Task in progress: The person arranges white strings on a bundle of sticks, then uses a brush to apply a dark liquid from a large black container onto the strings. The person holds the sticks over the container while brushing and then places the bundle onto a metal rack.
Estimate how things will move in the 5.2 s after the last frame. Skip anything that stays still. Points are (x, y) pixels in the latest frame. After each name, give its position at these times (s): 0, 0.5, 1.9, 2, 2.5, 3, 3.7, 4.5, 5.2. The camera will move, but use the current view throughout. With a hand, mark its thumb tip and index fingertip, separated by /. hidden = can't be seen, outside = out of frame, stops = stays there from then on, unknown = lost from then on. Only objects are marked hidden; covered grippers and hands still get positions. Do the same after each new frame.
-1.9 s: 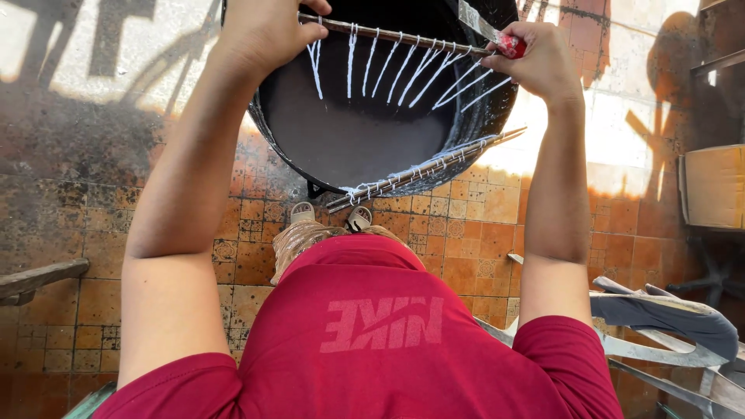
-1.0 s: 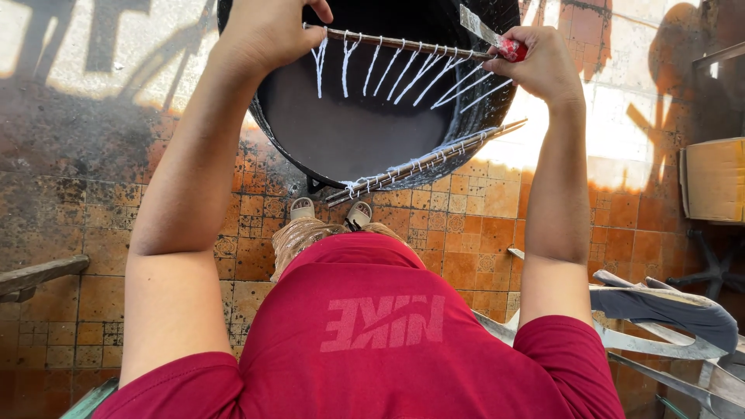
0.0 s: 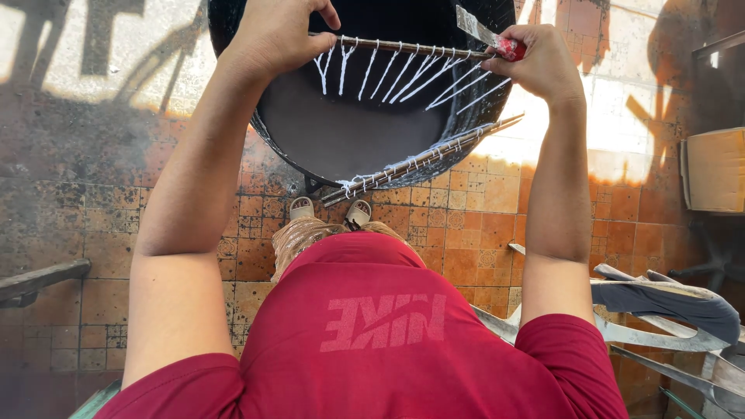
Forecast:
wooden stick with hanging white strings: (405, 48) (404, 56) (427, 47) (430, 46) (436, 48) (435, 48) (428, 31) outside outside
metal scraper with red and wood handle: (498, 43) (497, 46) (500, 44) (499, 44) (472, 42) (470, 42) (526, 110) (453, 91) (478, 41)
left hand: (326, 36)/(330, 27) (312, 39)/(327, 26) (297, 33)/(299, 35) (299, 33)/(301, 34) (305, 34)/(307, 35) (304, 35)/(307, 35) (282, 24)/(288, 26) outside outside
right hand: (480, 66)/(489, 57) (479, 68)/(488, 59) (485, 65)/(497, 45) (479, 63)/(491, 35) (461, 58)/(467, 36) (457, 59)/(469, 41) (522, 109)/(513, 108) (450, 96)/(453, 105) (474, 47)/(473, 51)

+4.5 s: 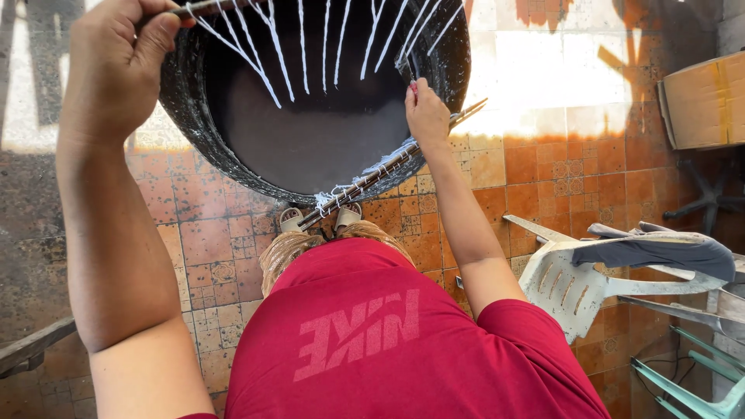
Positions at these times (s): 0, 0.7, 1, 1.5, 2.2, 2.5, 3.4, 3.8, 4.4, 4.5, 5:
wooden stick with hanging white strings: (332, 9) (322, 0) (323, 2) (323, 7) (324, 4) (319, 9) (325, 12) (333, 11) (376, 40) (381, 40) (381, 33)
metal scraper with red and wood handle: (412, 83) (420, 37) (401, 38) (376, 76) (390, 31) (367, 74) (382, 61) (374, 101) (351, 113) (343, 111) (330, 104)
left hand: (174, 16)/(184, 25) (167, 27)/(179, 32) (178, 34)/(191, 39) (169, 19)/(181, 27) (181, 31)/(192, 39) (175, 26)/(189, 35) (190, 30)/(208, 36) (208, 40)/(215, 46) (241, 77)/(245, 85) (245, 79)/(249, 87) (255, 73)/(258, 82)
right hand: (410, 88)/(415, 96) (417, 44)/(417, 47) (399, 46)/(401, 50) (379, 85)/(384, 89) (389, 44)/(391, 50) (370, 85)/(377, 91) (382, 70)/(388, 78) (376, 108)/(389, 121) (350, 125)/(358, 139) (342, 123)/(352, 136) (329, 114)/(339, 118)

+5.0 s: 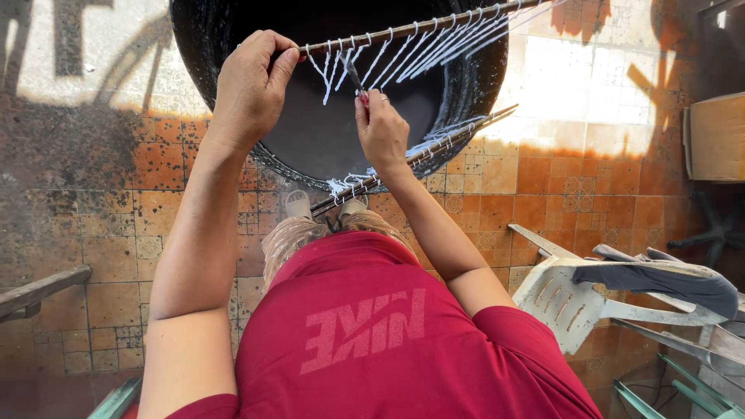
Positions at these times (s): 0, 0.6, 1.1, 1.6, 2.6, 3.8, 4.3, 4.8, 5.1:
wooden stick with hanging white strings: (428, 24) (408, 6) (410, 5) (405, 1) (413, 10) (430, 49) (431, 60) (435, 67) (433, 61)
metal scraper with red and wood handle: (360, 91) (365, 116) (346, 79) (352, 116) (335, 114) (414, 35) (372, 45) (364, 52) (414, 42)
left hand: (292, 50)/(294, 60) (290, 9)/(294, 17) (291, 13)/(296, 23) (286, 6)/(289, 13) (294, 20)/(293, 30) (298, 56)/(297, 63) (305, 63)/(304, 72) (307, 69)/(307, 78) (302, 64)/(300, 71)
right hand: (357, 101)/(366, 106) (367, 122)/(379, 129) (345, 89)/(357, 97) (354, 119)/(365, 125) (336, 122)/(347, 125) (398, 55)/(396, 45) (362, 68)/(363, 57) (356, 75)/(364, 64) (389, 64)/(393, 49)

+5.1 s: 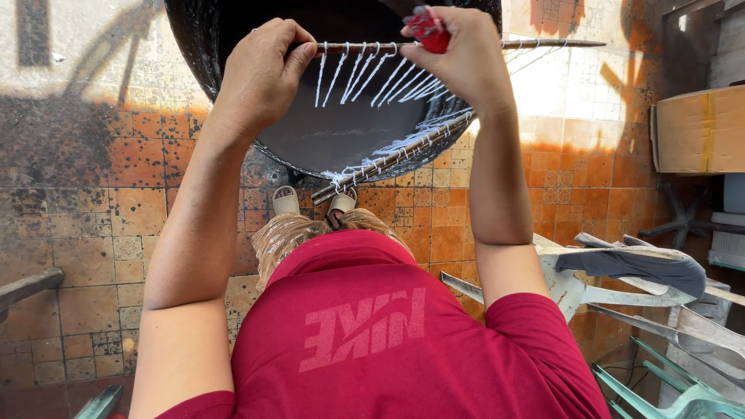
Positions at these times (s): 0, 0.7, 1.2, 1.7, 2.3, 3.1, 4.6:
wooden stick with hanging white strings: (445, 45) (439, 44) (436, 45) (419, 40) (408, 24) outside outside
metal scraper with red and wood handle: (426, 26) (442, 29) (505, 31) (557, 36) (534, 37) outside (110, 191)
left hand: (313, 46)/(310, 54) (300, 48)/(300, 52) (291, 47)/(293, 56) (276, 47)/(278, 56) (252, 44)/(258, 52) (236, 63)/(242, 68) outside
right hand: (400, 48)/(405, 33) (427, 45)/(425, 37) (472, 36)/(483, 16) (528, 20)/(549, 42) (512, 39)/(528, 24) outside (117, 199)/(126, 192)

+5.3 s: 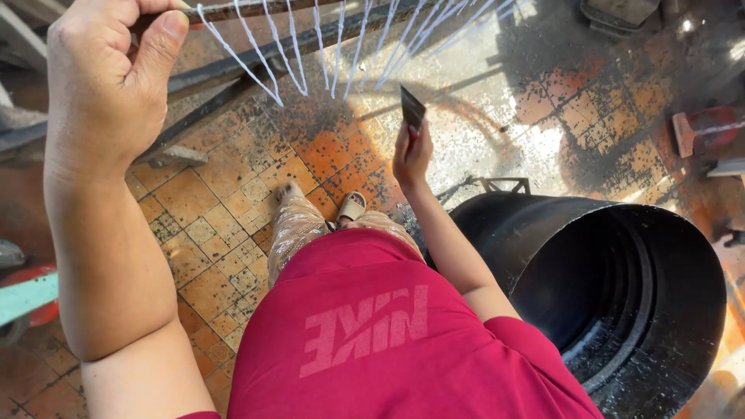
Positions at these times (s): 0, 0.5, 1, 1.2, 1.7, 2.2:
wooden stick with hanging white strings: (361, 7) outside outside outside outside outside
metal scraper with red and wood handle: (413, 122) (400, 82) outside outside outside outside
left hand: (175, 10)/(180, 25) outside outside outside outside outside
right hand: (404, 126)/(402, 118) (395, 90)/(394, 98) (416, 10)/(414, 5) outside outside outside

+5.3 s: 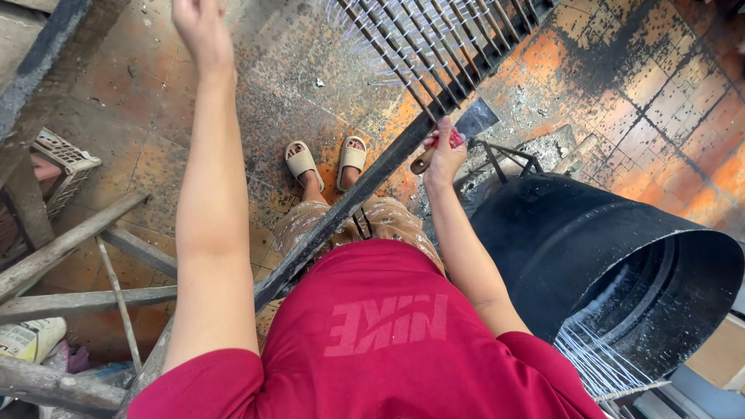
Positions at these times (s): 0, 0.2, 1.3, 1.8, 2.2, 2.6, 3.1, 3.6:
metal scraper with red and wood handle: (455, 136) (452, 131) (470, 254) (437, 345) (437, 409) outside outside outside
right hand: (442, 118)/(441, 128) (435, 116)/(438, 120) (467, 237)/(464, 243) (449, 334)/(440, 337) (448, 400)/(439, 402) outside outside outside

